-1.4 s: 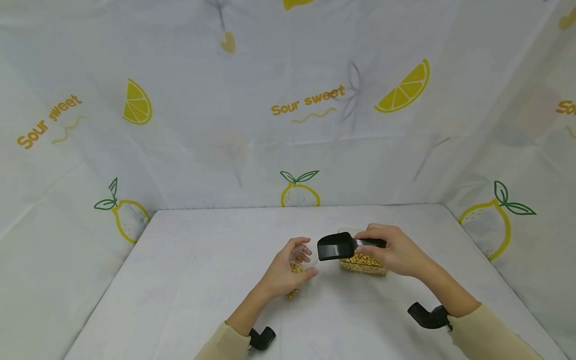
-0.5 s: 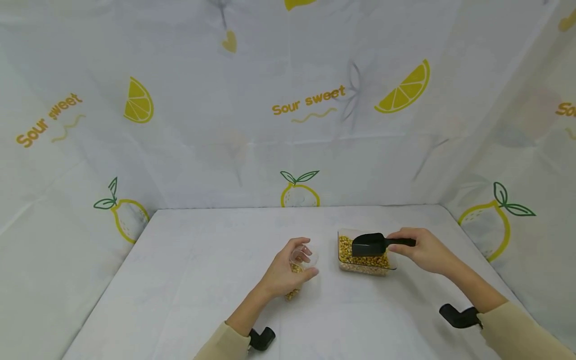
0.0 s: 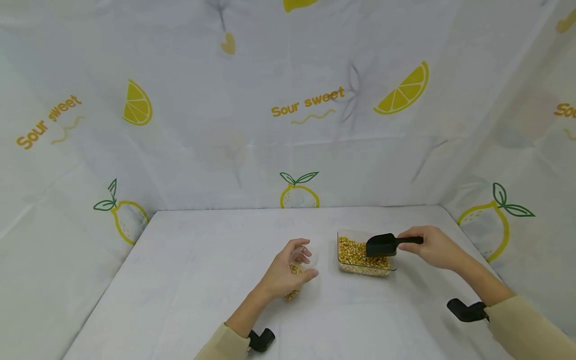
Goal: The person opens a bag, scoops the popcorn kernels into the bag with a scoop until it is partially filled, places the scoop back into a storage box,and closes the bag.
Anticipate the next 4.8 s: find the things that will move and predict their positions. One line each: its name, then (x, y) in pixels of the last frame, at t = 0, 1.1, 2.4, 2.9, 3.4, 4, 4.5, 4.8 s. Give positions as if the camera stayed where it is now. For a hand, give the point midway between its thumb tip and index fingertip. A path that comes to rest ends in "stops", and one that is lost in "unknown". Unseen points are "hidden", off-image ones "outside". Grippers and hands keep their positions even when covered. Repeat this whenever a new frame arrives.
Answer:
black plastic scoop: (386, 245) (374, 248) (365, 249) (366, 247) (368, 244) (371, 242) (365, 241) (362, 242)
right hand: (405, 243) (389, 249) (378, 250) (384, 248) (388, 247) (391, 245) (387, 243) (383, 243)

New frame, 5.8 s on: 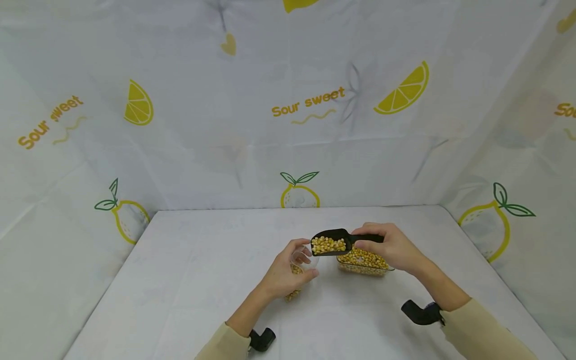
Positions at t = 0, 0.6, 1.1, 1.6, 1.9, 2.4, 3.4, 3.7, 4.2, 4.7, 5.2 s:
black plastic scoop: (338, 242) (330, 247) (327, 249) (325, 248) (323, 249) (332, 245) (369, 245) (378, 247) (384, 252) (379, 257) (372, 257)
left hand: (322, 257) (321, 257) (322, 257) (321, 257) (321, 257) (321, 257) (320, 259) (312, 247) (305, 245) (306, 248) (301, 249)
right hand: (359, 242) (350, 247) (346, 248) (343, 249) (342, 250) (351, 247) (387, 247) (398, 250) (403, 257) (400, 262) (403, 258)

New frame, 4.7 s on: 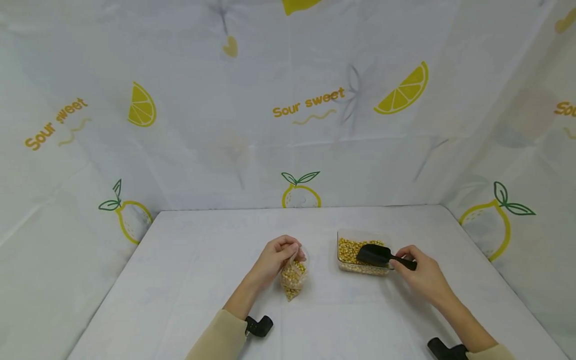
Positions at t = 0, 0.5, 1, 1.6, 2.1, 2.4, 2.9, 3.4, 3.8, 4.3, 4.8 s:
small clear plastic zip bag: (293, 274) (291, 274) (296, 271) (300, 268) (303, 266) (307, 267) (310, 275) stops
left hand: (307, 248) (302, 248) (302, 247) (301, 242) (300, 242) (300, 245) (299, 252) (299, 255) (304, 257) stops
right hand: (401, 261) (403, 257) (387, 252) (339, 267) (331, 265) (335, 255) (336, 256) (335, 259) (336, 259) (336, 259) (332, 261)

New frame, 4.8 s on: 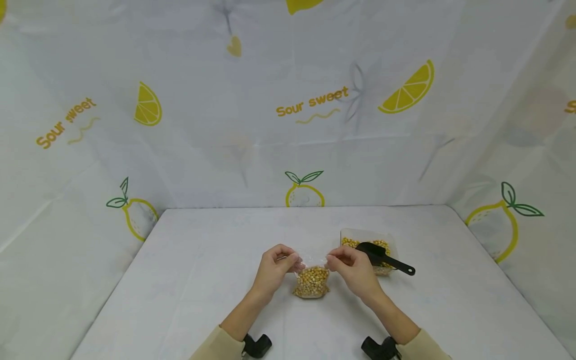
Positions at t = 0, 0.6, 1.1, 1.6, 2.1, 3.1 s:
left hand: (305, 258) (310, 260) (310, 258) (315, 259) (316, 258) (324, 260)

